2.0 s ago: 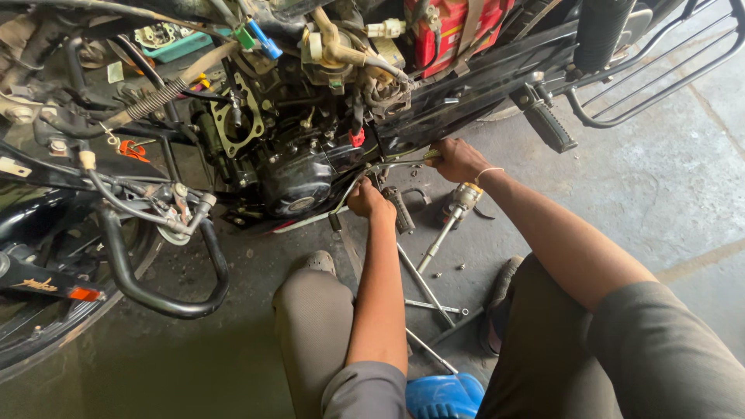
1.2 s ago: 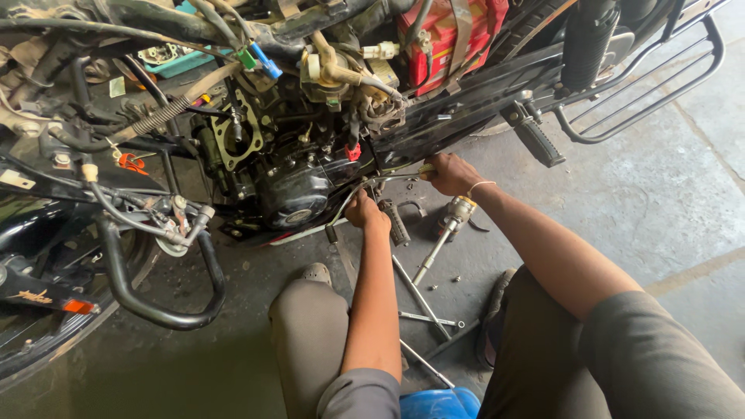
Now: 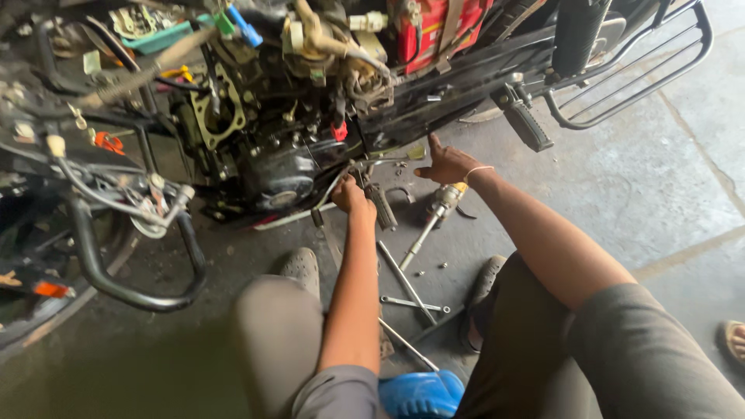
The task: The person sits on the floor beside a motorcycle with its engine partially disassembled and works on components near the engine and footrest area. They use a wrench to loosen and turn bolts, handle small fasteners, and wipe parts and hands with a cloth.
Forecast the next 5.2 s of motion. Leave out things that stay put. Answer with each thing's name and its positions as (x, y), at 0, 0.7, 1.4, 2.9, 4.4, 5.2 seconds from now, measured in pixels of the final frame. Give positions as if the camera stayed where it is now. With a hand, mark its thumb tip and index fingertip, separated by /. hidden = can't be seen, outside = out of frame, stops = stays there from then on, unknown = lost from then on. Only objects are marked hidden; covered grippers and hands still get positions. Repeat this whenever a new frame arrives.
brown cloth rag: hidden (371, 321) (443, 287) (392, 254) (273, 232) (303, 236)
silver combination wrench: (414, 305) (414, 305) (414, 305) (414, 305) (391, 312) (359, 286)
left hand: (344, 160)/(344, 157) (376, 320)/(365, 325) (400, 248)/(418, 237) (383, 242)/(380, 237) (290, 222)/(280, 209) (314, 239)/(309, 224)
right hand: (407, 172)/(432, 127) (456, 201)/(451, 178) (416, 278)/(408, 252) (401, 270)/(389, 266) (397, 309)/(386, 305) (357, 283)/(360, 277)

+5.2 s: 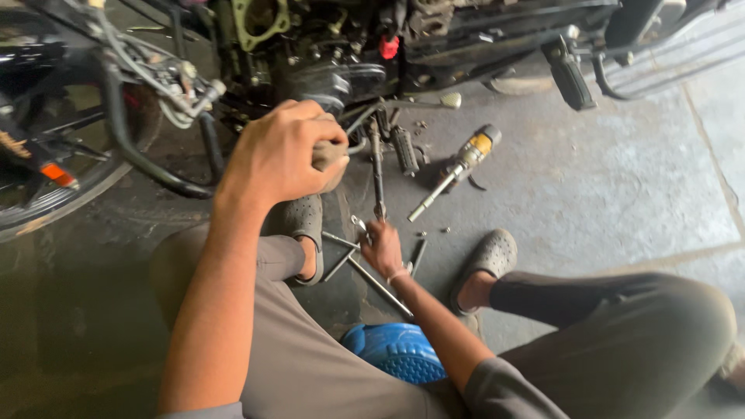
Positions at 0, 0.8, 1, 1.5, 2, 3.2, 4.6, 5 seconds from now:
brown cloth rag: (329, 154) (297, 151) (297, 145) (303, 143) (309, 140) (308, 142) (349, 189) (355, 257)
silver combination wrench: (363, 229) (452, 180) (467, 188) (491, 195) (433, 195) (442, 185) (420, 219) (410, 218)
motorcycle side stand: (377, 172) (377, 172) (377, 172) (377, 172) (377, 172) (432, 156) (437, 117) (437, 117)
left hand: (340, 158)/(337, 143) (313, 150)/(313, 128) (314, 152)/(313, 132) (322, 149)/(320, 128) (329, 152)/(326, 131) (330, 151)/(324, 130) (354, 206)/(357, 185) (359, 255)/(368, 236)
right hand: (359, 229)/(363, 224) (448, 167)/(441, 178) (462, 181)/(463, 189) (480, 189)/(488, 193) (432, 185)/(433, 185) (448, 175)/(445, 177) (417, 195)/(408, 191) (404, 194)/(394, 190)

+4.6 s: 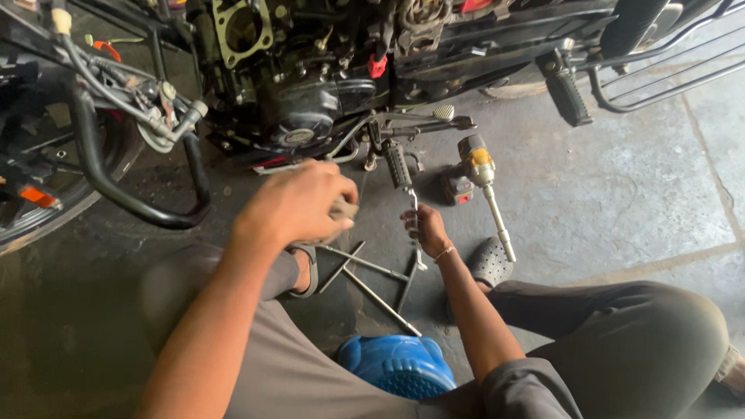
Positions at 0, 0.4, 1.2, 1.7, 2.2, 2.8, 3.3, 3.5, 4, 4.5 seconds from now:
brown cloth rag: (340, 211) (349, 272) hidden hidden hidden (327, 257) stops
silver combination wrench: (416, 228) (404, 229) (374, 190) (376, 164) hidden hidden hidden hidden hidden hidden
left hand: (345, 227)/(348, 204) (353, 269)/(362, 249) (353, 133)/(357, 131) (364, 123)/(368, 115) (367, 118)/(364, 110) (359, 117)/(361, 122) (359, 112)/(365, 112) (357, 115)/(362, 115) (360, 109)/(363, 107) (363, 117)/(359, 107)
right hand: (411, 204)/(402, 201) (399, 205)/(388, 202) (382, 214)/(381, 206) (377, 187)/(376, 177) (403, 204)/(402, 199) (385, 162)/(397, 147) (379, 161)/(386, 149) (378, 163)/(386, 150) (394, 138)/(414, 139) (404, 120)/(418, 135)

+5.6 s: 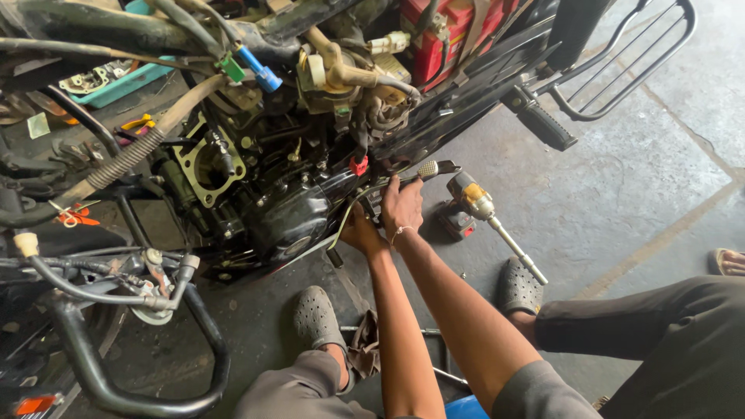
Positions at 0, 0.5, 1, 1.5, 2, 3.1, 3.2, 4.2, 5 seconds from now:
right hand: (395, 176)/(415, 181) (394, 175)/(412, 183) (394, 177)/(410, 185) (392, 176)/(411, 183) (390, 177)/(409, 185) (391, 178)/(408, 186) (391, 178)/(407, 186) (392, 177)/(407, 187) (389, 176)/(400, 187)

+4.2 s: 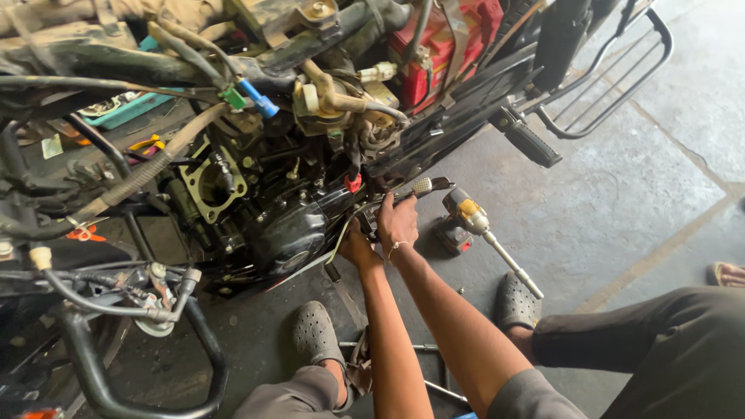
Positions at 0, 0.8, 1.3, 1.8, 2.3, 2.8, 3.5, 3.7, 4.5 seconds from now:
silver combination wrench: hidden hidden hidden hidden hidden (396, 274) (363, 254) (366, 257) (363, 251)
left hand: (351, 203)/(342, 194) (349, 205)/(345, 195) (351, 205)/(346, 198) (351, 206)/(342, 196) (348, 208)/(353, 211) (341, 229)/(350, 229) (367, 226)/(343, 210) (374, 219)/(349, 205) (360, 241)/(354, 216)
right hand: (389, 193)/(405, 203) (387, 193)/(398, 203) (387, 194)/(399, 205) (388, 194)/(402, 203) (389, 193)/(400, 203) (404, 243)/(398, 242) (369, 265)/(361, 267) (371, 261)/(365, 258) (368, 257)/(362, 264)

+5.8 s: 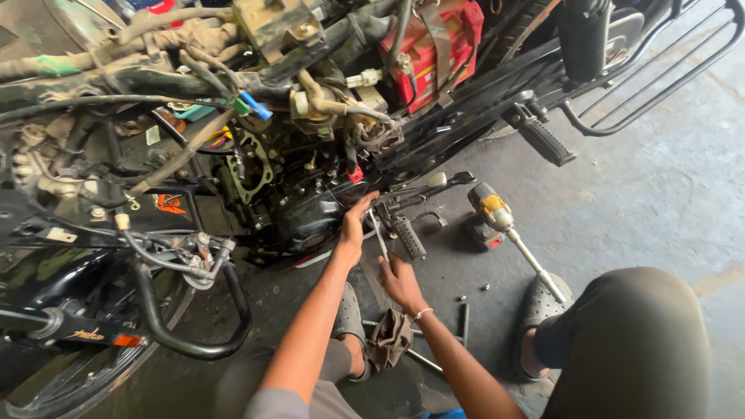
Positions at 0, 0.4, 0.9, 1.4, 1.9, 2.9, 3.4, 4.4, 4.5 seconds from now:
left hand: (367, 195)/(382, 184) (366, 183)/(386, 185) (381, 174)/(383, 182) (380, 169)/(393, 182) (379, 169)/(391, 179) (377, 177)/(376, 176) (374, 175)/(377, 176) (378, 169)/(380, 169) (376, 171)/(375, 169)
right hand: (373, 250)/(375, 255) (388, 249)/(392, 237) (388, 253)/(377, 252) (383, 268)/(369, 254) (390, 256)/(382, 251) (389, 250)/(390, 246) (379, 265)/(376, 254) (384, 265)/(372, 252) (388, 262)/(380, 247)

